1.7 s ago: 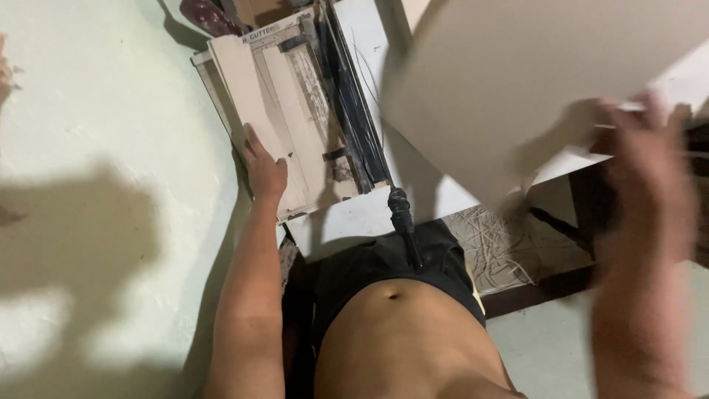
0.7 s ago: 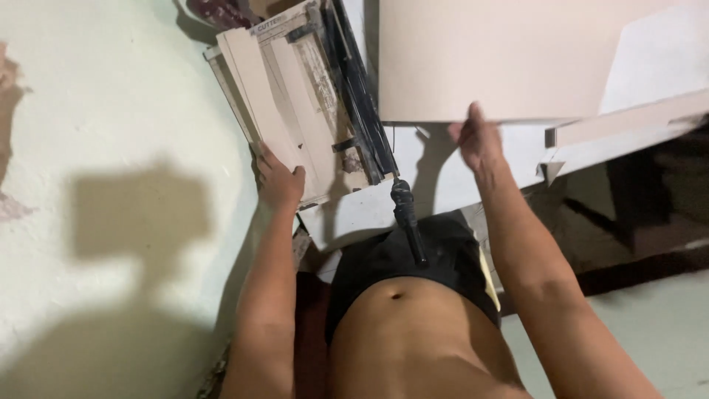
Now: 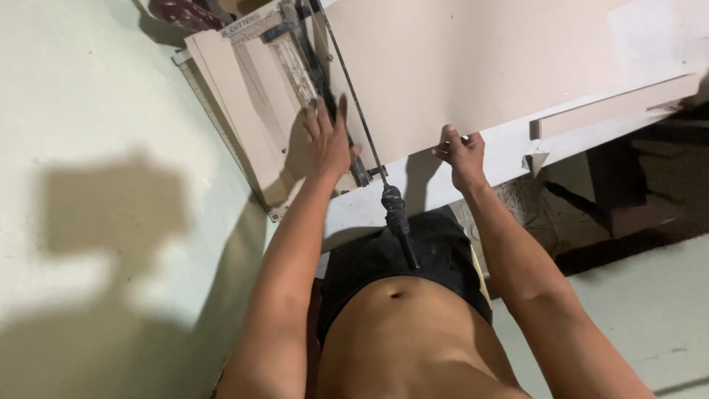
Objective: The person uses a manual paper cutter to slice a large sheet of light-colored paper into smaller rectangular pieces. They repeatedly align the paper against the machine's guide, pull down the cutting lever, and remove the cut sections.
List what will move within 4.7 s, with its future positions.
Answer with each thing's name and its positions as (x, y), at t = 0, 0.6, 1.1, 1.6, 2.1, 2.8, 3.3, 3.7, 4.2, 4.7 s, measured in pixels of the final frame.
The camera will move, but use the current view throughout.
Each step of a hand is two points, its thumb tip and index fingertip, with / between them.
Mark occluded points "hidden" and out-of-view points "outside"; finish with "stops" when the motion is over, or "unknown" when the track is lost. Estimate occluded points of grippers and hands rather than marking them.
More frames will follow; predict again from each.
large beige paper sheet: (465, 64) (449, 67) (448, 65) (452, 46) (449, 52) (436, 61) (442, 51) (434, 56) (422, 55) (428, 48)
beige paper strip: hidden hidden (348, 96) (248, 102) (236, 105) (236, 105) hidden hidden hidden hidden
beige paper strip: hidden hidden hidden hidden hidden (340, 84) (292, 107) (233, 102) stops
left hand: (360, 146)/(340, 95) (357, 144)/(329, 89) (352, 127)/(330, 82) (295, 165)/(293, 173) (351, 135)/(333, 88) (348, 136)/(330, 80) (338, 168)/(340, 173) (306, 142)/(310, 126) (353, 140)/(331, 84) (352, 132)/(336, 85)
right hand: (450, 126)/(453, 126) (410, 203)/(411, 162) (387, 224)/(405, 180) (449, 118)/(455, 126) (420, 129)/(420, 132) (386, 205)/(392, 173) (439, 124)/(458, 128) (425, 140)/(429, 139) (383, 174)/(400, 156) (388, 217)/(403, 178)

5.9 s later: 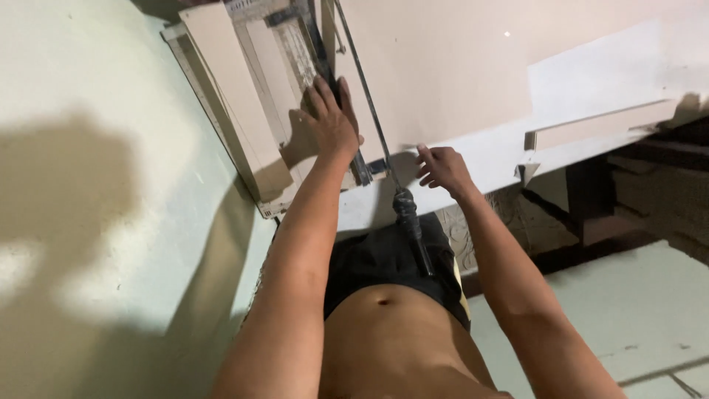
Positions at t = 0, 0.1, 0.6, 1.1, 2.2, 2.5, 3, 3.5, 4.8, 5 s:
large beige paper sheet: (432, 67) (429, 64) (440, 70) (440, 53) (424, 74) (434, 68) (430, 64) (410, 69) (419, 67) (402, 75)
beige paper strip: hidden hidden (355, 87) (280, 99) (245, 95) (245, 95) hidden hidden hidden hidden
beige paper strip: hidden hidden hidden hidden hidden (356, 82) (260, 94) (252, 91) hidden hidden
left hand: (359, 141)/(339, 85) (361, 142)/(340, 84) (348, 132)/(346, 78) (319, 162)/(317, 168) (365, 147)/(343, 82) (363, 146)/(350, 90) (309, 168)/(311, 175) (368, 137)/(344, 91) (297, 158)/(296, 165) (312, 141)/(318, 134)
right hand: (419, 147)/(417, 159) (412, 168)/(415, 163) (391, 220)/(404, 184) (447, 129)/(457, 138) (386, 233)/(408, 181) (396, 224)/(411, 187) (447, 133)/(450, 137) (421, 139)/(418, 146) (443, 136)/(444, 143) (423, 152)/(426, 157)

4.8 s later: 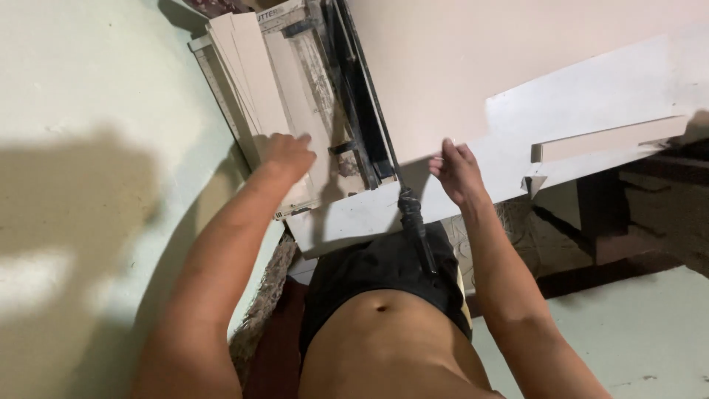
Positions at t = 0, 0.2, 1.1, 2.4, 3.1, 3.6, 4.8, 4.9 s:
large beige paper sheet: (421, 75) (405, 83) (412, 81) (395, 83) (383, 80) (383, 80) (401, 80) (404, 89)
beige paper strip: hidden hidden hidden hidden (363, 90) (355, 79) (259, 115) hidden
left hand: (303, 159)/(302, 166) (317, 143)/(324, 137) (371, 143)/(353, 84) (368, 145)/(353, 99) (367, 147)/(354, 90) (360, 138)/(356, 94) (295, 172)/(302, 168) (310, 174)/(315, 165)
right hand: (444, 142)/(445, 149) (425, 157)/(428, 163) (394, 212)/(406, 187) (438, 145)/(445, 120) (399, 211)/(406, 181) (395, 223)/(408, 185) (436, 128)/(438, 114) (439, 145)/(447, 128)

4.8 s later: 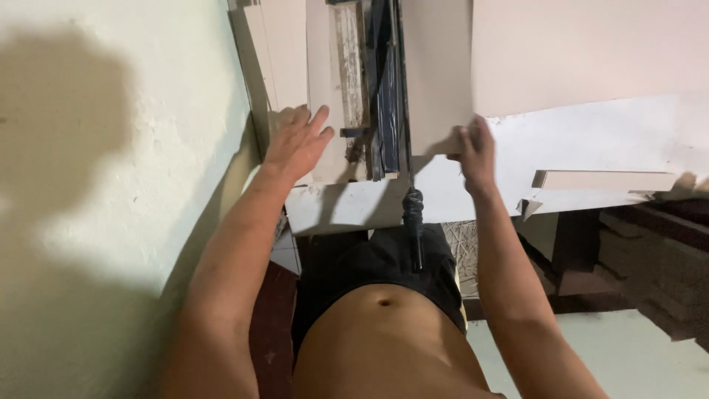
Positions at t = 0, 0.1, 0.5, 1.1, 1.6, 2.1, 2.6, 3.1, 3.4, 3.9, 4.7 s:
large beige paper sheet: (440, 73) (441, 83) (412, 90) (414, 92) (425, 91) (426, 87) (405, 85) (420, 85) (420, 85) (414, 81) (394, 78)
beige paper strip: hidden hidden hidden hidden (392, 90) (296, 72) (298, 83) hidden hidden hidden hidden
beige paper strip: hidden hidden hidden hidden hidden hidden hidden (393, 82) (398, 77) (299, 61) (299, 75)
left hand: (314, 141)/(321, 139) (329, 147)/(335, 139) (381, 143)/(380, 93) (374, 129)/(384, 76) (402, 126)/(394, 107) (321, 136)/(325, 135) (389, 140)/(389, 80) (384, 142)/(386, 81) (381, 135)/(401, 99) (319, 140)/(325, 144) (377, 125)/(384, 94)
right hand: (461, 130)/(465, 117) (461, 148)/(470, 133) (425, 142)/(436, 123) (390, 225)/(420, 184) (424, 202)/(426, 183) (435, 134)/(445, 129) (419, 135)/(423, 118) (395, 212)/(414, 181) (406, 214)/(427, 185) (420, 140)/(433, 131) (402, 145)/(403, 146)

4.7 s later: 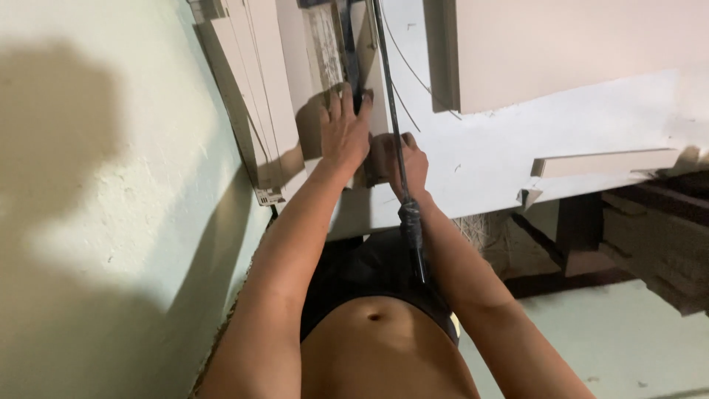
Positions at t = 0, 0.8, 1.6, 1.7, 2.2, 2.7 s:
large beige paper sheet: (374, 80) (378, 86) (377, 95) (372, 115) hidden hidden
stack of beige paper strips: (255, 91) (255, 91) (255, 91) (255, 91) (268, 93) (241, 59)
left hand: (361, 131)/(365, 97) (357, 137)/(360, 83) (390, 148)/(392, 142) (385, 168)/(387, 168) (313, 133)/(294, 92) (272, 90)/(216, 47)
right hand: (391, 147)/(392, 148) (401, 212)/(425, 174) (426, 253)/(432, 204) (434, 253)/(433, 206) (476, 237)/(484, 200) (503, 223)/(514, 191)

